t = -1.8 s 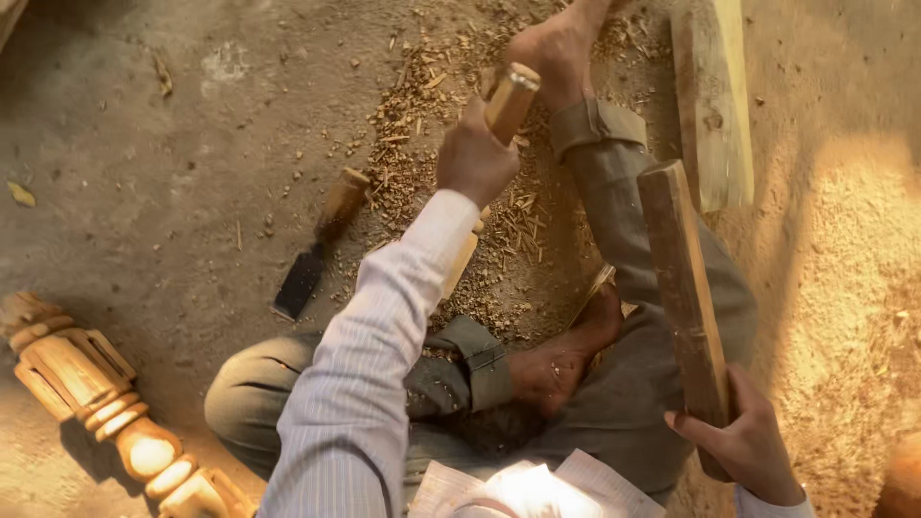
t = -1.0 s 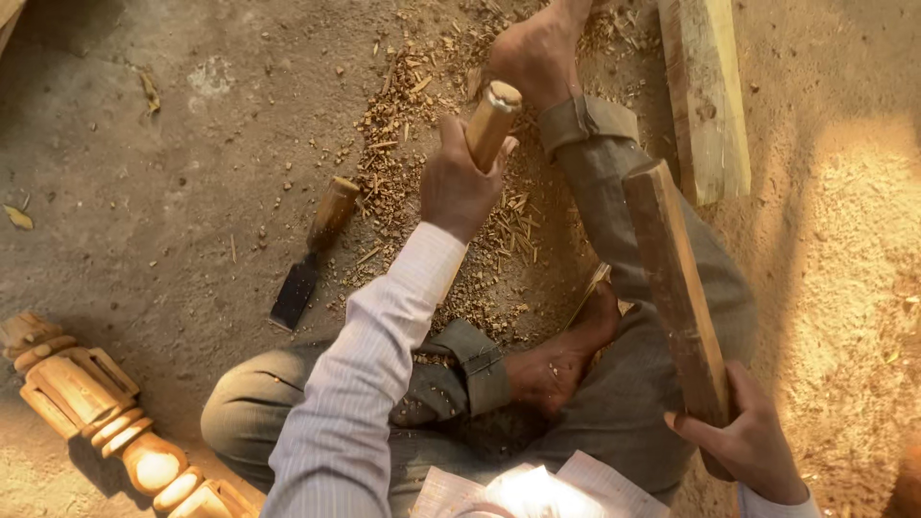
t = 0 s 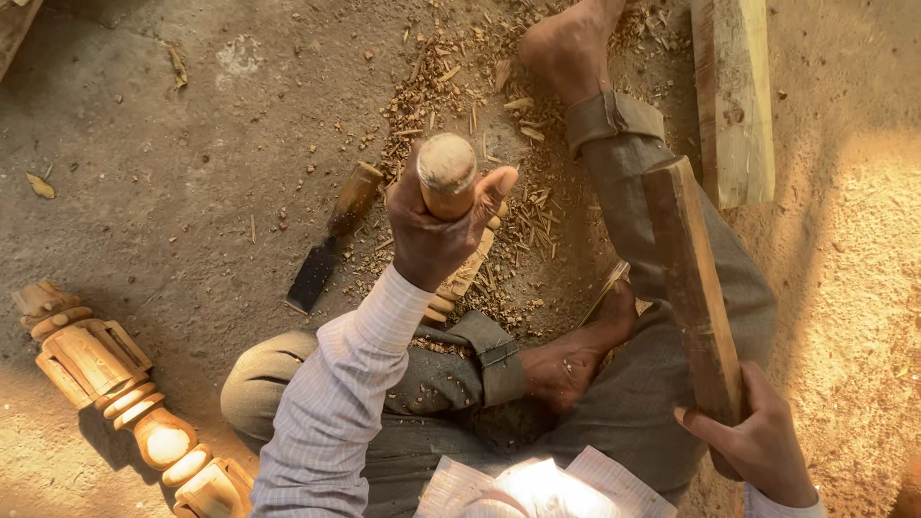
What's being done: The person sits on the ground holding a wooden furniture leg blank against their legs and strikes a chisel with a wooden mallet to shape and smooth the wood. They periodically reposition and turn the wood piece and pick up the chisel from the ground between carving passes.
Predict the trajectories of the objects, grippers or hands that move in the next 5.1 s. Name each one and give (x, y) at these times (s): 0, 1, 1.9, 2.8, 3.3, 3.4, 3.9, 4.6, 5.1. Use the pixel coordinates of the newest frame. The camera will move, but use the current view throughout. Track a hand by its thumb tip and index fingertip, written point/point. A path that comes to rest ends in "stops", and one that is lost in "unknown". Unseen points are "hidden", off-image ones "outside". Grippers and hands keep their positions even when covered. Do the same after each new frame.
long wooden block mallet: (698, 314) (689, 314) (679, 314) (675, 315) stops
narrow chisel with metal-ringed light handle: (446, 204) (494, 159) (485, 220) (504, 146) (474, 161) (476, 182) (507, 152) (490, 190) (528, 136)
left hand: (498, 177)/(461, 149) (536, 142)/(509, 118) (523, 197)/(504, 178) (536, 139)/(510, 111) (531, 144)/(494, 109) (530, 172)/(499, 135) (541, 142)/(516, 116) (529, 181)/(508, 151) (561, 135)/(534, 111)
right hand: (683, 413)/(712, 384) (678, 411)/(709, 378) (679, 413)/(710, 373) (674, 414)/(709, 378) (675, 426)/(673, 411) stops

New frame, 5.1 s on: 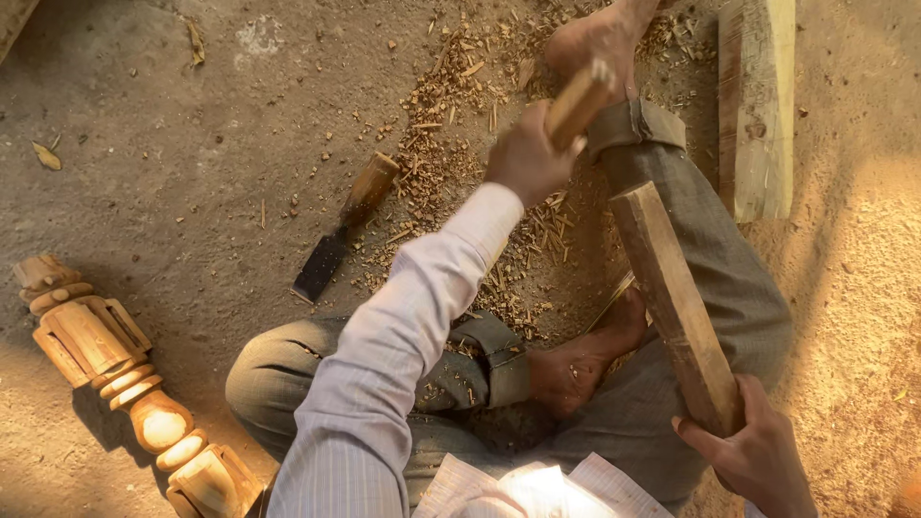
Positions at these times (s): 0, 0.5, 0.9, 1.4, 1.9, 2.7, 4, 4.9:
long wooden block mallet: (681, 325) (690, 324) (642, 334) (644, 331) (595, 296) (599, 278) (624, 298) (619, 295)
narrow chisel with metal-ringed light handle: (551, 138) (369, 225) (360, 243) (364, 254) (420, 221) (375, 255) stops
turned wooden furniture leg: (498, 291) (498, 291) (498, 291) (498, 291) (498, 291) (491, 347) (518, 363) (472, 352)
left hand: (586, 140)/(559, 114) (431, 200)/(404, 185) (426, 216)/(392, 195) (429, 226)/(390, 221) (458, 225)/(422, 200) (426, 328)/(425, 300) (446, 330)/(443, 300) (433, 327)/(430, 295)
right hand: (684, 434)/(679, 424) (694, 433)/(681, 420) (662, 415)/(712, 390) (650, 418)/(688, 377) (589, 375)/(606, 347) (581, 346)/(578, 331) (606, 374)/(601, 348) (605, 371)/(598, 345)

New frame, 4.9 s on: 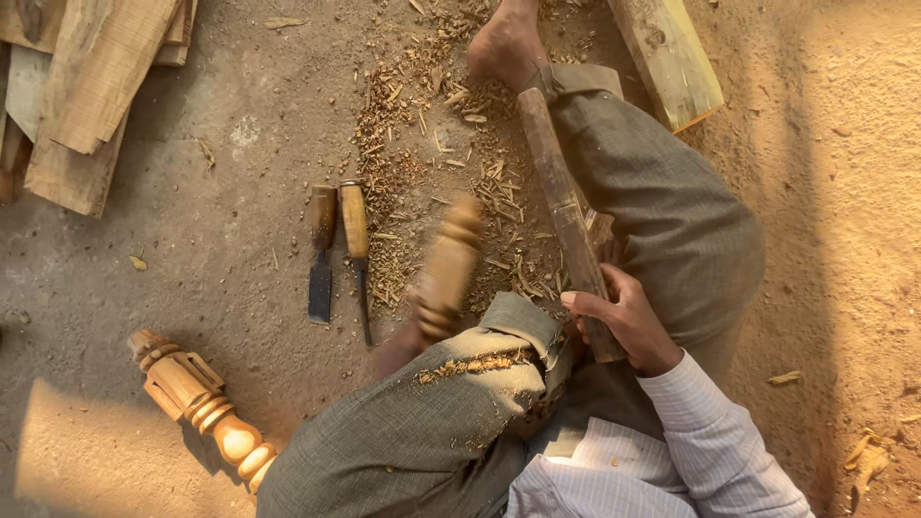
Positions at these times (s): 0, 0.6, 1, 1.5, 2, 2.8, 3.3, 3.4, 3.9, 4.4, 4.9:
turned wooden furniture leg: (437, 309) (547, 290) (547, 290) (547, 290) (547, 290) (400, 306) (412, 314) (408, 311) (401, 300) stops
left hand: (431, 311)/(424, 285) (443, 258)/(449, 228) (469, 267)/(465, 228) (434, 273)/(405, 244) (459, 290)/(442, 259) (419, 337)/(376, 296) (425, 348)/(420, 315) (423, 346)/(419, 311) (428, 327)/(403, 277) (424, 339)/(389, 301) (417, 329)/(392, 293)

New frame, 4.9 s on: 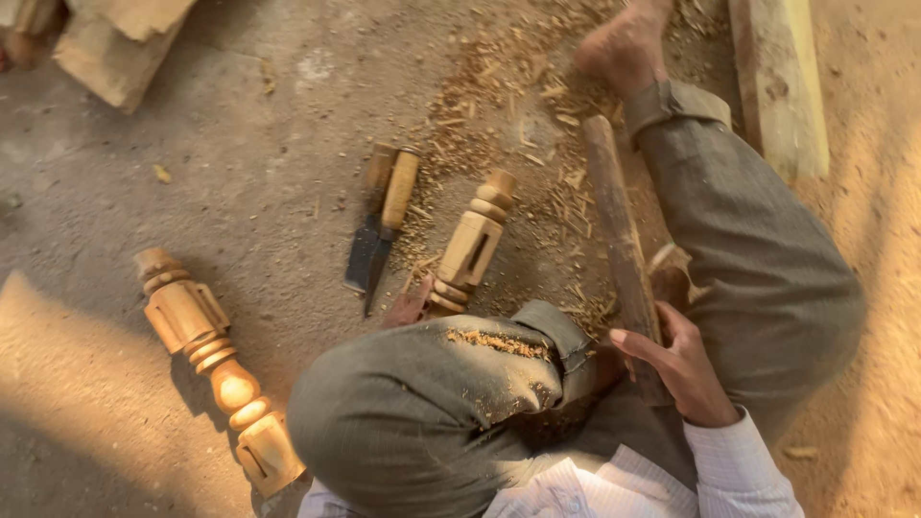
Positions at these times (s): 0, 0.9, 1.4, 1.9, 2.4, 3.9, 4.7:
long wooden block mallet: (626, 259) (605, 267) (603, 267) (598, 268) (595, 266) (595, 280) (593, 280)
wide flat chisel with brown handle: (370, 217) (371, 213) (356, 201) (237, 127) (372, 222) (443, 222) (457, 244)
turned wooden furniture leg: (450, 291) (490, 194) stops
left hand: (446, 319)/(427, 275) (402, 200)/(370, 185) (380, 176)/(363, 164) (239, 123)/(219, 57) (433, 218)/(411, 194) (486, 219)/(472, 218) (500, 239)/(484, 235)
right hand: (620, 335)/(624, 317) (599, 330)/(616, 314) (599, 331)/(616, 312) (596, 322)/(604, 318) (597, 326)/(602, 325) (598, 343)/(597, 326) (596, 345)/(601, 330)

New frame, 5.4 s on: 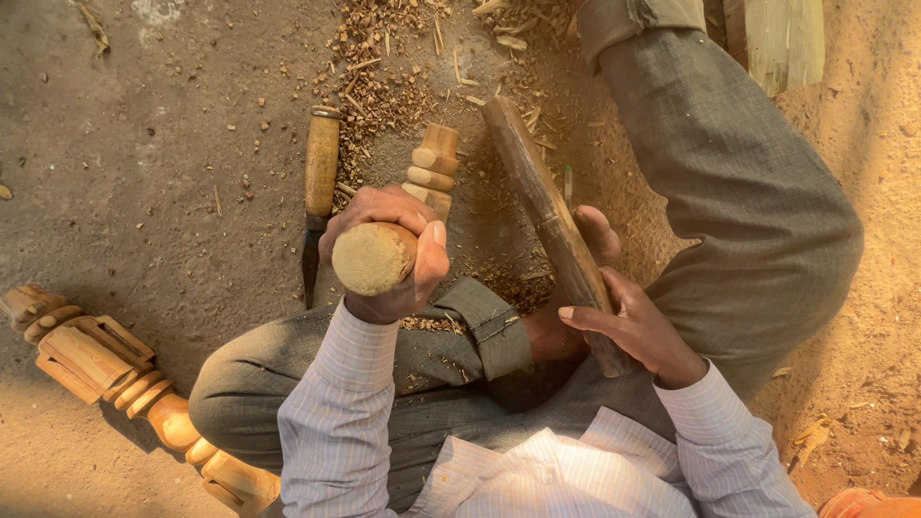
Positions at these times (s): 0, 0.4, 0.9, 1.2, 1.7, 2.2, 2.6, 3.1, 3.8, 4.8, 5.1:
long wooden block mallet: (557, 236) (558, 234) (559, 230) (560, 230) (598, 201) (683, 137) (489, 235) (459, 232) (582, 105) (720, 74) (531, 178)
wide flat chisel with brown handle: (386, 256) (393, 261) (390, 246) (404, 257) (399, 246) (415, 229) hidden hidden (412, 217) (432, 202) (435, 213)
left hand: (439, 227)/(419, 225) (445, 226)/(425, 225) (441, 218)/(422, 218) (458, 226)/(435, 224) (451, 218)/(426, 210) (462, 205)/(438, 201) (488, 209)/(387, 172) (473, 204)/(426, 173) (469, 197)/(440, 183) (478, 194)/(457, 185) (495, 198)/(465, 153)
right hand: (569, 313)/(572, 282) (570, 311)/(571, 281) (569, 306)/(572, 281) (571, 305)/(576, 283) (609, 352)/(591, 298) (641, 332)/(673, 263) (643, 346)/(652, 244) (632, 326)/(629, 263) (657, 359)/(687, 259) (714, 333)/(734, 246) (680, 284)/(685, 223)

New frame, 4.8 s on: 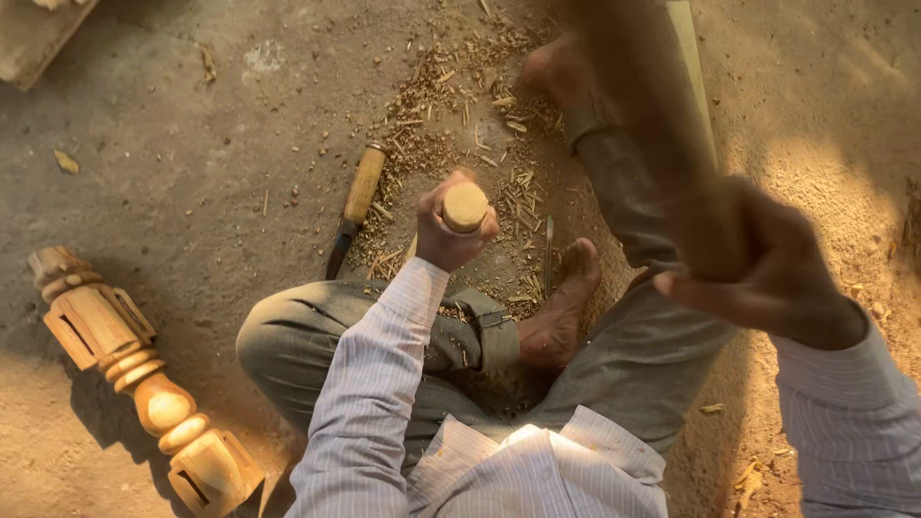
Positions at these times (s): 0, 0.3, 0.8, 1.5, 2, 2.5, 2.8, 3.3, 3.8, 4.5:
long wooden block mallet: (655, 122) (531, 209) (510, 224) (550, 159) (537, 183) (534, 183) (525, 208) (677, 151) (545, 216) (584, 211)
left hand: (495, 210)/(482, 201) (507, 215)/(489, 181) (509, 221)/(491, 191) (488, 209)/(478, 197) (491, 209)/(478, 195) (500, 218)/(483, 190) (497, 207)/(486, 185) (488, 215)/(480, 206) stops
right hand: (660, 282)/(668, 222) (635, 292)/(637, 244) (614, 298)/(619, 249) (643, 292)/(643, 229) (632, 300)/(630, 241) (622, 294)/(620, 237) (596, 280)/(603, 242) (648, 319)/(665, 271) (613, 318)/(612, 269) (612, 332)/(619, 276)

